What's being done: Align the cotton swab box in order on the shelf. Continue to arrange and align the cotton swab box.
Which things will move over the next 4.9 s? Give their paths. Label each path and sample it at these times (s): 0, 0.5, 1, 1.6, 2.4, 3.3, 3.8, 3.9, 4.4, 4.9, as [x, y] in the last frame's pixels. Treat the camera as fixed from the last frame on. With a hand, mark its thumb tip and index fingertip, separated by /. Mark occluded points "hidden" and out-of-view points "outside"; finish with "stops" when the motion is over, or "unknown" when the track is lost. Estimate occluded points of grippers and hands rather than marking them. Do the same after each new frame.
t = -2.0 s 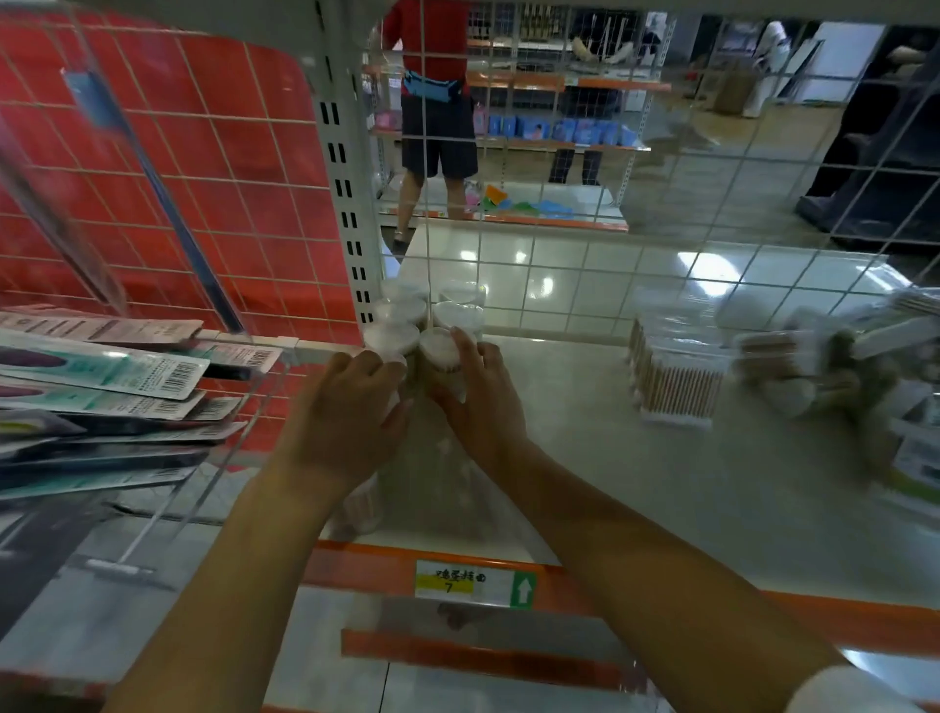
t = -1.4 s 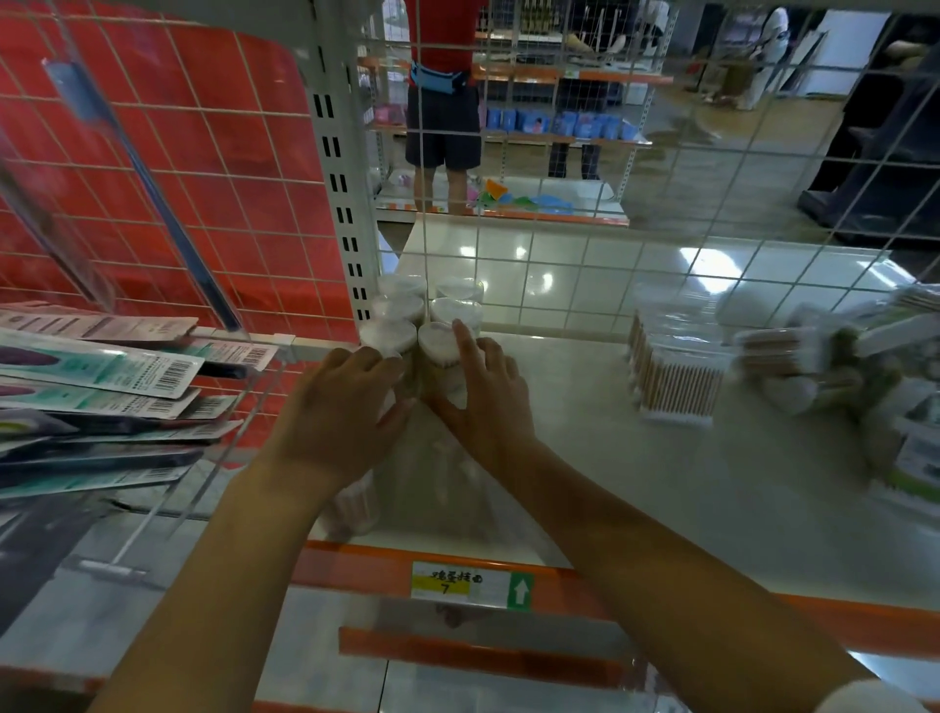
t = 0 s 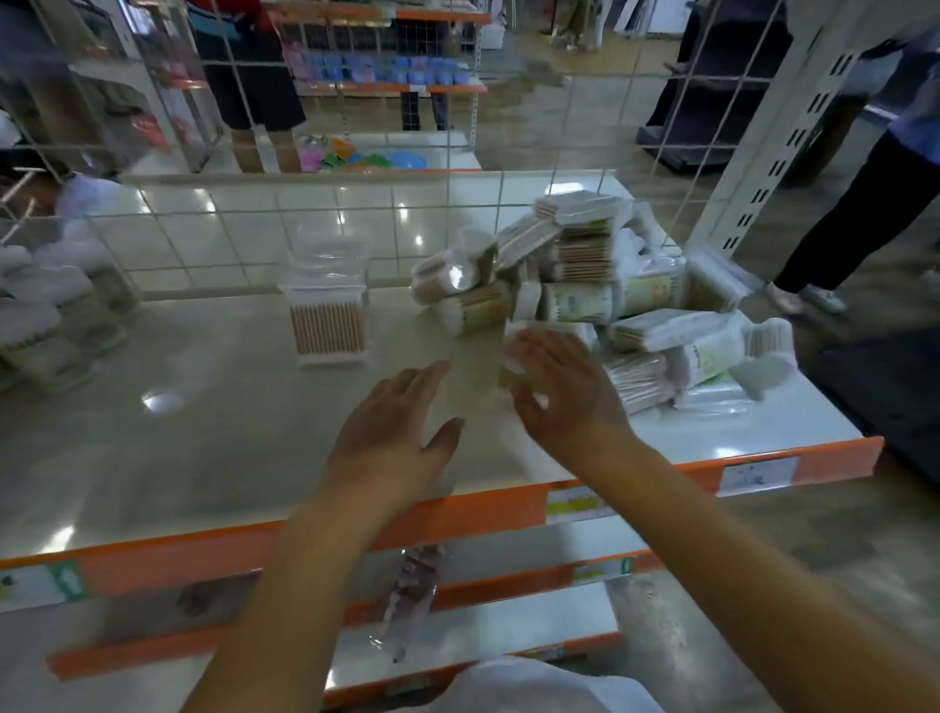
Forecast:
flat cotton swab packet: [543, 353] [547, 365] [553, 372] [577, 354] [566, 377] [517, 359] [404, 382] [373, 368] [309, 332] [304, 332]
left hand: [465, 406]/[454, 339] [506, 393]/[486, 343] [507, 395]/[482, 340] [526, 386]/[523, 371] [557, 381]/[517, 340] [513, 413]/[485, 369] [378, 424]/[379, 401] [334, 420]/[336, 388] [244, 422]/[247, 427] [244, 436]/[252, 442]
right hand: [520, 389]/[511, 361] [538, 368]/[563, 299] [534, 378]/[554, 344] [562, 347]/[585, 322] [539, 393]/[548, 359] [526, 366]/[527, 339] [389, 379]/[400, 353] [372, 370]/[384, 339] [322, 328]/[330, 301] [313, 325]/[332, 291]

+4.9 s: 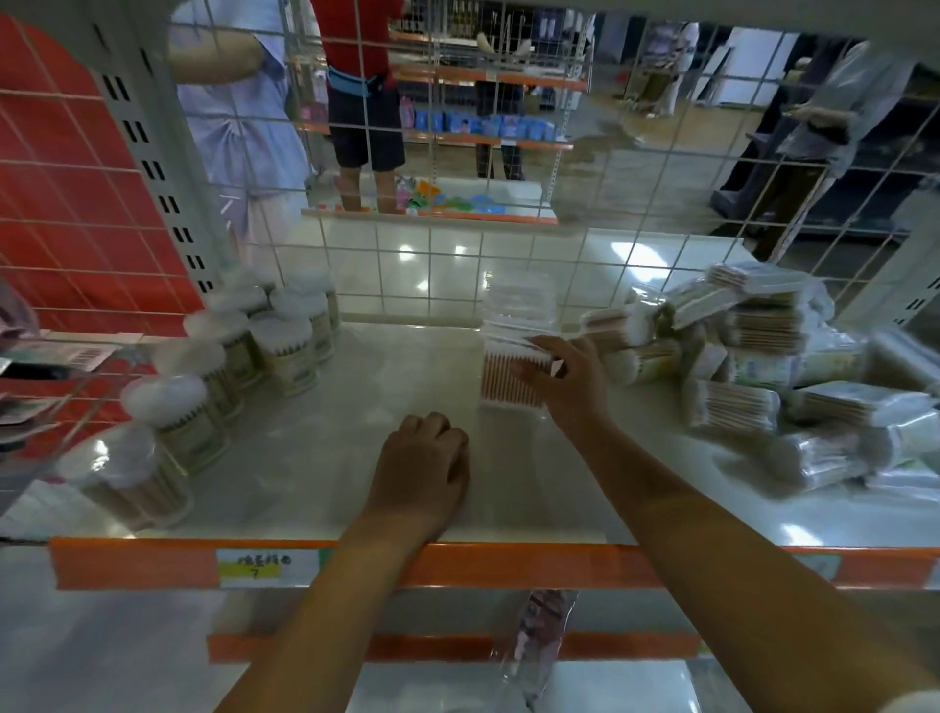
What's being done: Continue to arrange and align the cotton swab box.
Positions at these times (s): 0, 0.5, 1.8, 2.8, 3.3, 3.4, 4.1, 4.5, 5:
left hand: [458, 459]/[454, 464] [464, 455]/[456, 466] [541, 427]/[539, 396] [495, 384]/[500, 362] [502, 378]/[485, 343] [514, 371]/[495, 332] [756, 428]/[734, 393] [858, 427]/[841, 387] [838, 427]/[851, 386]
right hand: [514, 363]/[529, 334] [512, 393]/[528, 373] [545, 401]/[536, 377] [548, 389]/[536, 353] [565, 378]/[563, 362] [574, 381]/[576, 359] [777, 438]/[755, 419] [917, 427]/[871, 413] outside/[939, 419]

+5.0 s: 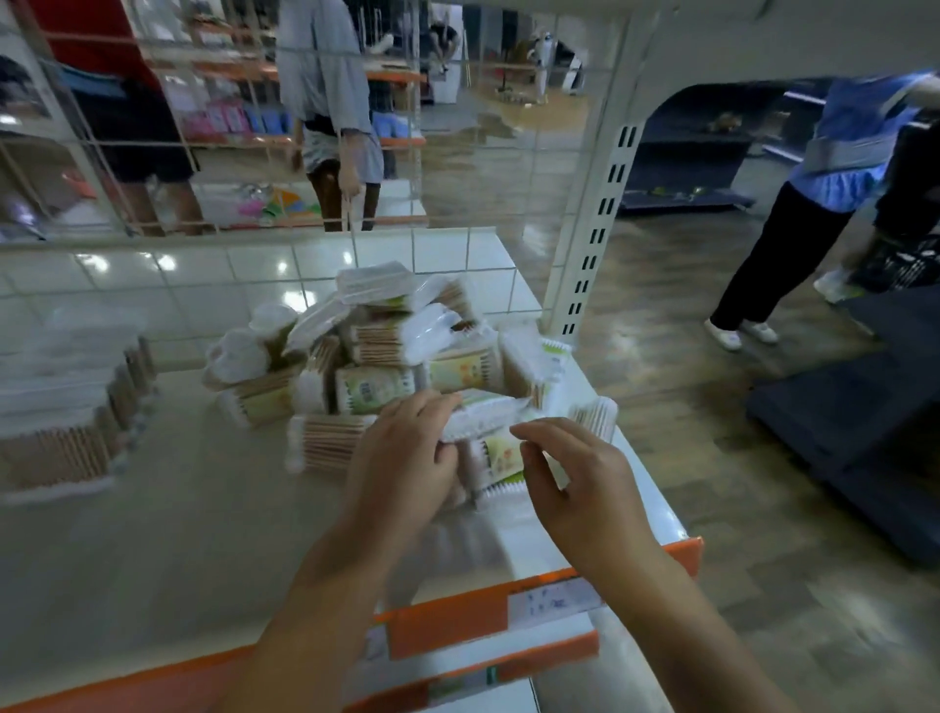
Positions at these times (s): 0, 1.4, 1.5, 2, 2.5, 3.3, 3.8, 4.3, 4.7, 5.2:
flat cotton swab packet: [479, 415] [402, 430] [372, 446] outside [19, 469] [40, 469] stops
left hand: [442, 448]/[455, 397] [372, 428]/[384, 406] [334, 442]/[352, 418] outside outside outside [40, 530]/[86, 478] [236, 501]/[260, 459] [344, 491]/[357, 461] [361, 471]/[364, 460]
right hand: [529, 437]/[507, 429] [429, 446]/[450, 386] [401, 449]/[419, 367] [36, 413]/outside [60, 452]/[56, 417] [79, 461]/[108, 442] [162, 485]/[195, 447] [329, 459]/[317, 439] [420, 432]/[405, 420] [420, 467]/[404, 439]

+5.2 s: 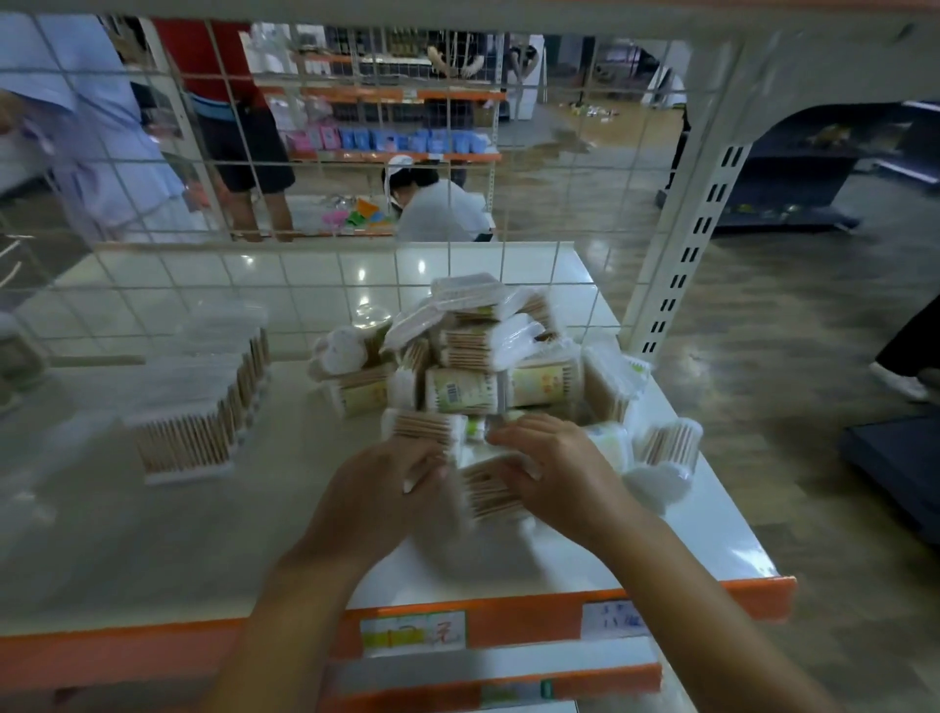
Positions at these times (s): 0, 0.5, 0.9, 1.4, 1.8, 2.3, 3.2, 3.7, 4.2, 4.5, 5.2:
heart-shaped cotton swab box: [492, 487] [484, 489] [474, 448] [520, 432] [530, 434] [532, 441] [509, 392] [475, 436] [423, 408] [219, 392] outside
left hand: [452, 465]/[449, 456] [457, 469]/[460, 450] [470, 439]/[466, 398] [524, 460]/[512, 406] [513, 463]/[513, 400] [517, 459]/[505, 400] [522, 459]/[499, 381] [503, 443]/[470, 344] [393, 437]/[391, 374] [161, 457]/[182, 429] outside
right hand: [502, 469]/[488, 440] [506, 508]/[488, 468] [501, 459]/[499, 420] [532, 453]/[573, 385] [544, 456]/[557, 425] [579, 431]/[526, 457] [540, 429]/[532, 390] [474, 486]/[499, 374] [418, 452]/[440, 359] [227, 447]/[259, 342] outside

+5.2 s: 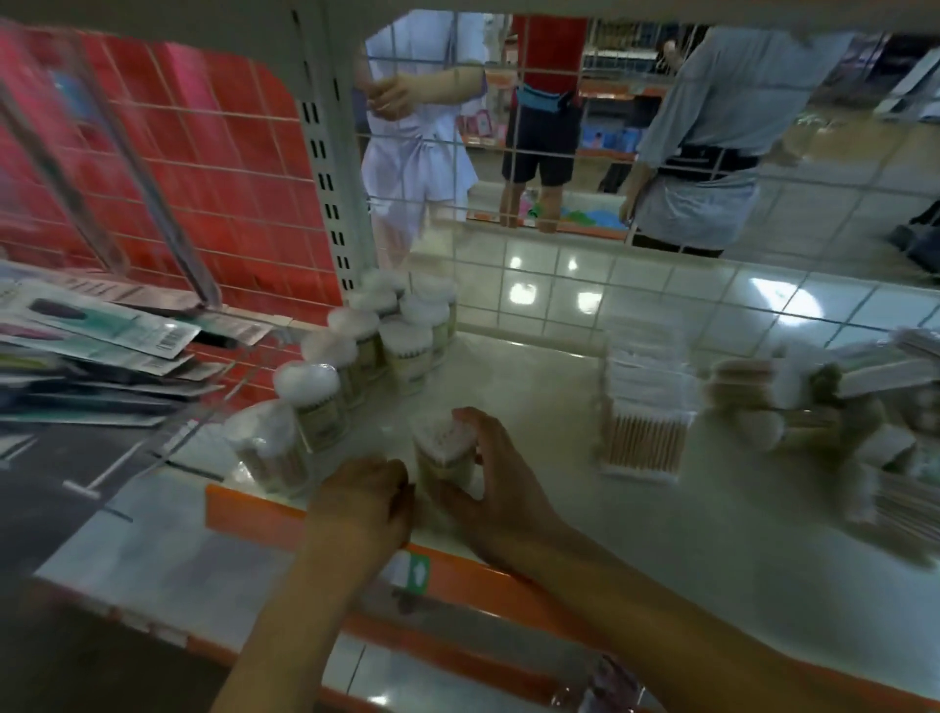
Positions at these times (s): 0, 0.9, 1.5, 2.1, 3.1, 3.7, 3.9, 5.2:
heart-shaped cotton swab box: [445, 453] [393, 376] stops
left hand: [406, 489]/[392, 505] [397, 488]/[384, 499] [392, 486]/[387, 501] [493, 481]/[475, 467] outside/[938, 584] outside outside outside
right hand: [429, 478]/[446, 405] [375, 418]/[408, 393] [379, 414]/[416, 390] [527, 488]/[518, 453] outside outside outside outside

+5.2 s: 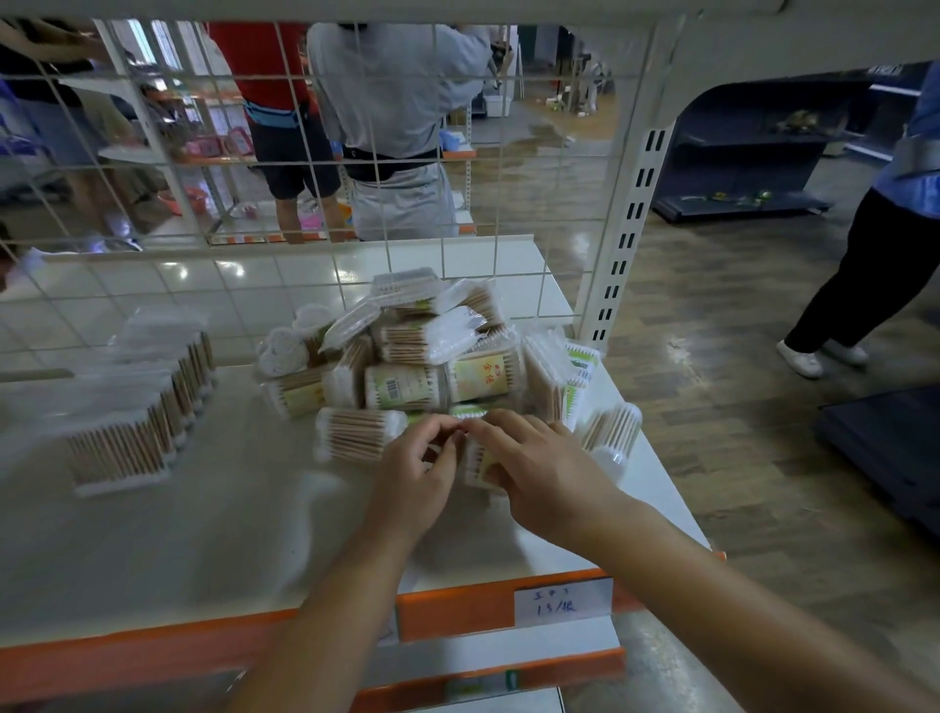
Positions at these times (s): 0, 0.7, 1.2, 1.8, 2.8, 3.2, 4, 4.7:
heart-shaped cotton swab box: [485, 459] [502, 447] [483, 411] [408, 420] outside outside outside outside
left hand: [462, 432]/[478, 422] [492, 429]/[479, 397] [453, 387]/[439, 346] [435, 438]/[382, 350] outside outside outside outside
right hand: [500, 477]/[471, 430] [488, 459]/[496, 397] [490, 453]/[507, 358] [378, 480]/[424, 389] outside outside outside outside

